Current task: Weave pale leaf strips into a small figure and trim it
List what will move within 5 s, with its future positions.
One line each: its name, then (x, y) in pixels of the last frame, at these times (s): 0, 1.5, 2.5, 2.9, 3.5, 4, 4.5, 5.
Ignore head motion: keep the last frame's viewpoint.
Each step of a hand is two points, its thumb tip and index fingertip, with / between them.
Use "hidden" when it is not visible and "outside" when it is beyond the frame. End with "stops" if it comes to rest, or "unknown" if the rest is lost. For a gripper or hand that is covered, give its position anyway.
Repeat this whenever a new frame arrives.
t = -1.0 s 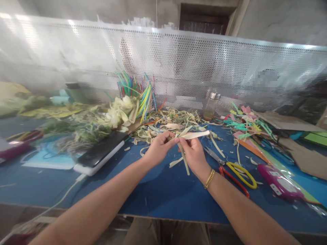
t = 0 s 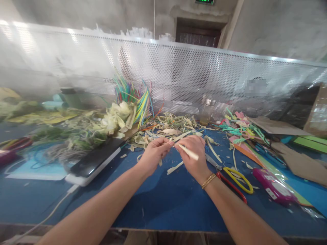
left hand: (175, 142)/(170, 148) (173, 141)/(171, 139) (174, 145)/(173, 150) (174, 142)/(172, 145) (174, 145)/(175, 142) (174, 147)/(173, 145) stops
right hand: (177, 146)/(176, 147) (175, 146)/(178, 146) (178, 146)/(172, 151) (176, 148)/(178, 158) (177, 147)/(175, 154) (178, 146)/(179, 156) (177, 146)/(177, 148) (179, 148)/(174, 147)

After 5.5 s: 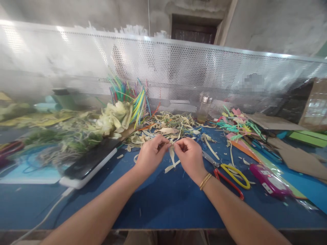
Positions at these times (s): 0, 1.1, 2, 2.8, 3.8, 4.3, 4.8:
woven pale leaf strip figure: (172, 144) (171, 143) (178, 154) (179, 160) (182, 162) (172, 145) (174, 140)
left hand: (169, 145)/(169, 146) (168, 144)/(168, 144) (178, 154)/(176, 155) (181, 166)/(182, 162) (184, 166)/(184, 170) (175, 151)/(172, 142) (170, 141)/(172, 144)
right hand: (176, 145)/(176, 150) (175, 144)/(173, 145) (181, 139)/(182, 143) (188, 134)/(187, 139) (197, 131)/(196, 135) (198, 130)/(203, 124) (178, 144)/(176, 146)

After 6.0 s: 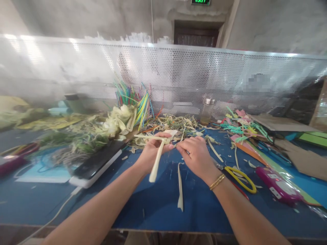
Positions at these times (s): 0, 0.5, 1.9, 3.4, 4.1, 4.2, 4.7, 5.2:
woven pale leaf strip figure: (167, 141) (163, 136) (173, 149) (178, 160) (181, 149) (181, 148) (176, 146) (177, 142)
left hand: (175, 148)/(171, 138) (168, 140)/(164, 136) (177, 151)/(173, 158) (183, 161)/(177, 163) (180, 153)/(180, 147) (179, 151)/(181, 146) (174, 146)/(172, 145) (176, 147)/(175, 140)
right hand: (177, 147)/(177, 151) (182, 142)/(181, 148) (186, 135)/(181, 141) (181, 141)/(180, 145) (187, 137)/(191, 131) (189, 137)/(198, 123) (178, 146)/(178, 153) (179, 142)/(178, 148)

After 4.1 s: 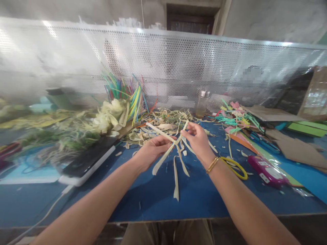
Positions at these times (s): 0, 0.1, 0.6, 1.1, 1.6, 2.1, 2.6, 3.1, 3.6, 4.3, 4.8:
woven pale leaf strip figure: (176, 142) (176, 141) (171, 139) (171, 135) (170, 138) (172, 143) (173, 149) (170, 139) (167, 135) (172, 143) (172, 141)
left hand: (174, 146)/(175, 140) (174, 144)/(175, 140) (169, 139)/(167, 138) (171, 140)/(169, 134) (171, 140)/(170, 140) (175, 146)/(172, 145) (176, 149)/(176, 151) (172, 142)/(168, 137) (168, 138)/(162, 136) (174, 148)/(173, 140) (172, 141)/(171, 144)
right hand: (182, 130)/(186, 124) (184, 130)/(193, 116) (172, 139)/(173, 146) (173, 135)/(173, 141) (171, 140)/(171, 145) (174, 137)/(172, 139) (174, 136)/(174, 140) (180, 131)/(182, 137) (186, 131)/(195, 122) (178, 132)/(181, 136) (175, 134)/(176, 138)

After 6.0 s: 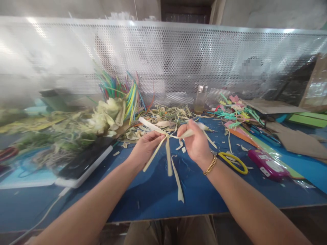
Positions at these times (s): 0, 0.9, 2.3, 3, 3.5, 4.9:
woven pale leaf strip figure: (168, 135) (171, 144) (171, 139) (165, 134) (170, 139) (169, 136)
left hand: (168, 137)/(166, 138) (170, 145)/(170, 146) (169, 141)/(175, 142) (166, 135)/(165, 136) (168, 140)/(174, 143) (170, 141)/(171, 137)
right hand: (191, 119)/(182, 136) (170, 137)/(169, 140) (174, 129)/(175, 133) (213, 114)/(186, 119) (169, 134)/(174, 141) (172, 138)/(172, 141)

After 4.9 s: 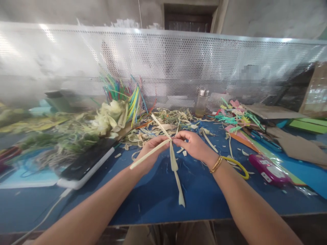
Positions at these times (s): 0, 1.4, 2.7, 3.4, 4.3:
left hand: (172, 144)/(173, 141) (173, 145)/(171, 150) (169, 141)/(170, 137) (168, 141)/(168, 148) (168, 138)/(169, 142)
right hand: (174, 141)/(174, 144) (172, 143)/(174, 147) (169, 143)/(168, 138) (169, 143)/(169, 143) (170, 141)/(172, 144)

